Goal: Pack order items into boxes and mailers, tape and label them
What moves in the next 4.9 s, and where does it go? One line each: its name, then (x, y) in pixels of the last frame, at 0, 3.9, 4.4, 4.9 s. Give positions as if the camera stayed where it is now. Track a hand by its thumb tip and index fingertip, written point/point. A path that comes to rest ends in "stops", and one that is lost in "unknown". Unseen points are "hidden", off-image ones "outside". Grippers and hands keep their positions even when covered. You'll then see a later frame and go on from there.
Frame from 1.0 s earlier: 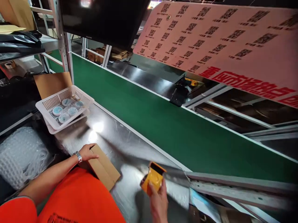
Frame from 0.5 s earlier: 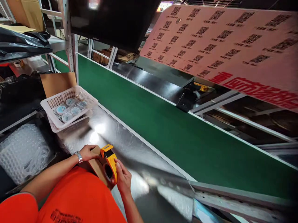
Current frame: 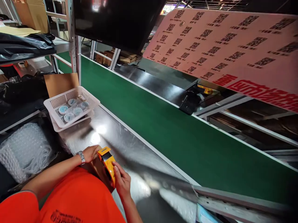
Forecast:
small brown cardboard box: (99, 167) hidden (111, 169) (111, 169)
yellow tape dispenser: (107, 165) hidden hidden (146, 173)
white perforated plastic basket: (72, 107) (72, 107) (73, 107) (98, 133)

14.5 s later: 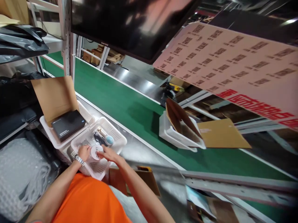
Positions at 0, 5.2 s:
left hand: (90, 147)/(91, 152) (101, 140)/(103, 137)
right hand: (97, 152)/(100, 152) (156, 189)/(151, 183)

